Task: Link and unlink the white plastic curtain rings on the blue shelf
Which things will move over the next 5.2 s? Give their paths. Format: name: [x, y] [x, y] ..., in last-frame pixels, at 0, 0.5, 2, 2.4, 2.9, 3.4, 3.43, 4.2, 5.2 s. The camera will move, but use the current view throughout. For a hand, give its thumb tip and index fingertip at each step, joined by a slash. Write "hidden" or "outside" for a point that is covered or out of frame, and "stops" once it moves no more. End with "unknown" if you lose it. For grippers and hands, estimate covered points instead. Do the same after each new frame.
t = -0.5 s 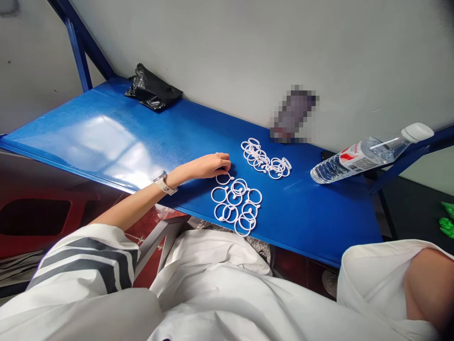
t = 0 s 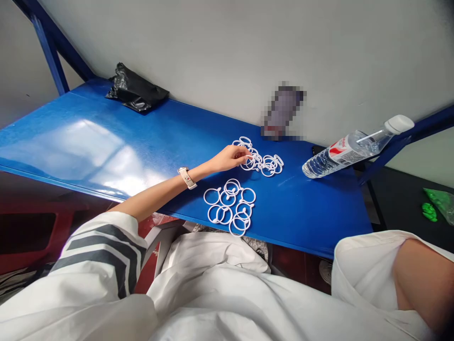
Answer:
white curtain ring: [247, 161] [257, 163] [259, 163] hidden hidden hidden hidden hidden hidden
white curtain ring: hidden hidden hidden [237, 189] [239, 183] [241, 179] [241, 179] [255, 170] [264, 183]
white curtain ring: hidden hidden hidden [249, 195] [249, 195] [253, 188] [253, 188] [264, 176] [279, 186]
left hand: [251, 159]/[250, 161] [265, 162]/[251, 171] [255, 172]/[256, 170] [243, 194]/[238, 182] [244, 178]/[240, 180] [246, 174]/[242, 177] [247, 174]/[242, 177] [262, 170]/[256, 179] [265, 180]/[251, 193]

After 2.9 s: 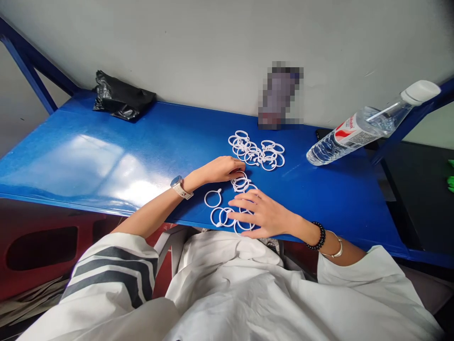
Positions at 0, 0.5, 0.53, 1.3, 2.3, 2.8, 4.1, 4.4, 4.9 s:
white curtain ring: [240, 181] [241, 177] [241, 177] [253, 167] [263, 181] hidden hidden hidden hidden
white curtain ring: [251, 191] [254, 185] [254, 185] [265, 172] [280, 184] [277, 155] [278, 157] hidden hidden
white curtain ring: hidden hidden hidden hidden hidden [240, 178] [257, 179] [258, 181] [264, 171]
white curtain ring: hidden hidden hidden hidden hidden hidden [262, 184] [264, 188] [272, 191]
left hand: [244, 175]/[240, 178] [246, 171]/[242, 175] [246, 171]/[243, 175] [261, 167]/[256, 176] [264, 179]/[251, 193] [243, 188]/[235, 179] [263, 189]/[251, 196] [264, 185]/[246, 195] [260, 185]/[241, 196]
right hand: [240, 231]/[229, 216] [246, 206]/[237, 203] [247, 204]/[238, 201] [257, 177]/[258, 177] [282, 178]/[285, 197] [276, 162]/[271, 149] [255, 191]/[256, 192] [263, 189]/[264, 199] [273, 190]/[266, 198]

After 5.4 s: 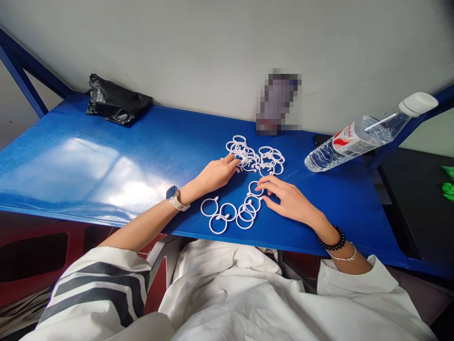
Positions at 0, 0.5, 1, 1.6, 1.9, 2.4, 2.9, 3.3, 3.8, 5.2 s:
white curtain ring: [235, 162] [222, 171] stops
white curtain ring: [255, 189] [260, 182] [262, 184] [261, 184] [263, 188] [262, 192] [267, 209] [277, 218] [263, 185] hidden
white curtain ring: [252, 203] [252, 203] [252, 196] [251, 188] [255, 187] [255, 193] [260, 209] [266, 214] [255, 186] hidden
white curtain ring: [246, 213] [246, 213] [246, 213] [246, 213] [246, 213] [246, 213] [246, 213] [246, 213] [246, 213] [253, 187]
white curtain ring: [245, 220] [245, 220] [245, 220] [245, 220] [245, 220] [245, 220] [245, 220] [245, 220] [245, 220] [254, 204]
left hand: [235, 168]/[238, 164] [251, 186]/[245, 182] [252, 189]/[249, 189] [255, 188]/[256, 178] [260, 196]/[256, 195] [262, 197]/[252, 205] [265, 211]/[245, 218] [266, 215]/[247, 224] [258, 185]/[245, 196] [258, 182]/[247, 190]
right hand: [264, 195]/[256, 192] [264, 189]/[262, 192] [259, 187]/[261, 191] [261, 188]/[261, 191] [265, 189]/[263, 194] [255, 197]/[259, 201] [268, 205]/[269, 217] [276, 208]/[278, 222] [273, 181]/[262, 179] [256, 195]/[254, 198]

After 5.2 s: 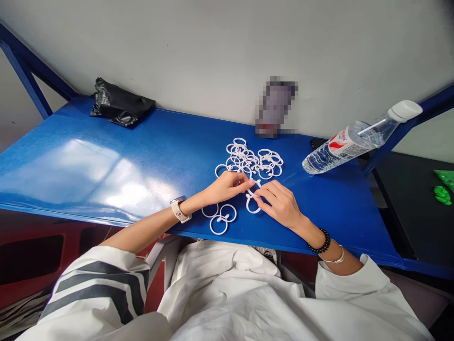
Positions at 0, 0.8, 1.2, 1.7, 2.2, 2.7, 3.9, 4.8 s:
white curtain ring: [253, 187] [257, 190] [258, 193] [261, 198] [255, 194] [257, 200] [262, 199] hidden
white curtain ring: [254, 204] [268, 203] [267, 199] [266, 203] [263, 192] [266, 194] [278, 202] hidden
left hand: [258, 183]/[247, 191] [261, 201]/[258, 202] [266, 206]/[262, 209] [268, 208]/[260, 216] [265, 201]/[257, 206] [263, 198]/[259, 212] [260, 195]/[242, 209] [222, 208]/[212, 194]
right hand: [255, 195]/[253, 199] [258, 190]/[251, 184] [259, 197]/[253, 192] [262, 199]/[248, 192] [260, 195]/[256, 194] [260, 201]/[259, 197] [275, 198]/[278, 213] [245, 213]/[234, 204]

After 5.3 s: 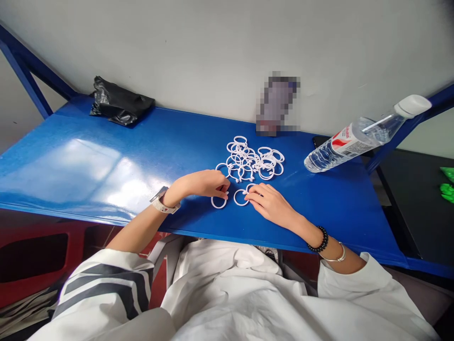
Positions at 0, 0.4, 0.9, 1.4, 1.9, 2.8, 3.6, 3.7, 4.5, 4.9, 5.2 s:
bunch of three white curtain rings: [236, 196] [240, 196] [246, 198] [254, 194] [253, 188] [253, 185] [252, 183] [252, 183] [251, 188] [257, 188] [258, 189]
left hand: [226, 197]/[219, 197] [244, 191]/[241, 193] [253, 195]/[248, 196] [254, 195]/[250, 190] [253, 181]/[250, 187] [250, 187]/[244, 188] [251, 179]/[249, 184] [250, 178]/[249, 185] [255, 190]/[253, 189] [261, 196]/[260, 191] [260, 192]/[261, 190]
right hand: [251, 200]/[244, 201] [254, 194]/[246, 191] [255, 193]/[253, 189] [255, 189]/[254, 188] [258, 188]/[258, 183] [269, 180]/[266, 176] [262, 186]/[257, 178] [262, 186]/[257, 177] [253, 192]/[258, 185] [257, 190]/[262, 185] [260, 187]/[262, 186]

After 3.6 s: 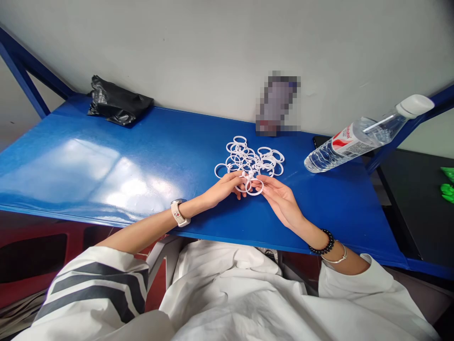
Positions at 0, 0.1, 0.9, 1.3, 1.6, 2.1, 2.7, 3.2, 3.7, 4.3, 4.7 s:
bunch of three white curtain rings: [251, 185] [251, 185] [250, 190] [257, 190] [258, 191] [256, 192] [255, 193] [256, 194] [257, 194] [255, 198] [263, 196]
left hand: [250, 179]/[249, 185] [250, 179]/[249, 185] [254, 191]/[253, 189] [261, 197]/[260, 192] [260, 193]/[260, 190] [259, 191]/[253, 187] [259, 195]/[253, 186] [260, 193]/[253, 188] [260, 188]/[254, 196] [258, 200]/[255, 206] [263, 199]/[257, 202]
right hand: [262, 187]/[257, 178] [262, 187]/[257, 178] [253, 193]/[258, 186] [256, 191]/[262, 186] [260, 188]/[262, 186] [258, 190]/[253, 192] [259, 193]/[252, 188] [256, 194]/[254, 191] [258, 193]/[257, 194] [253, 197]/[255, 198] [258, 191]/[261, 192]

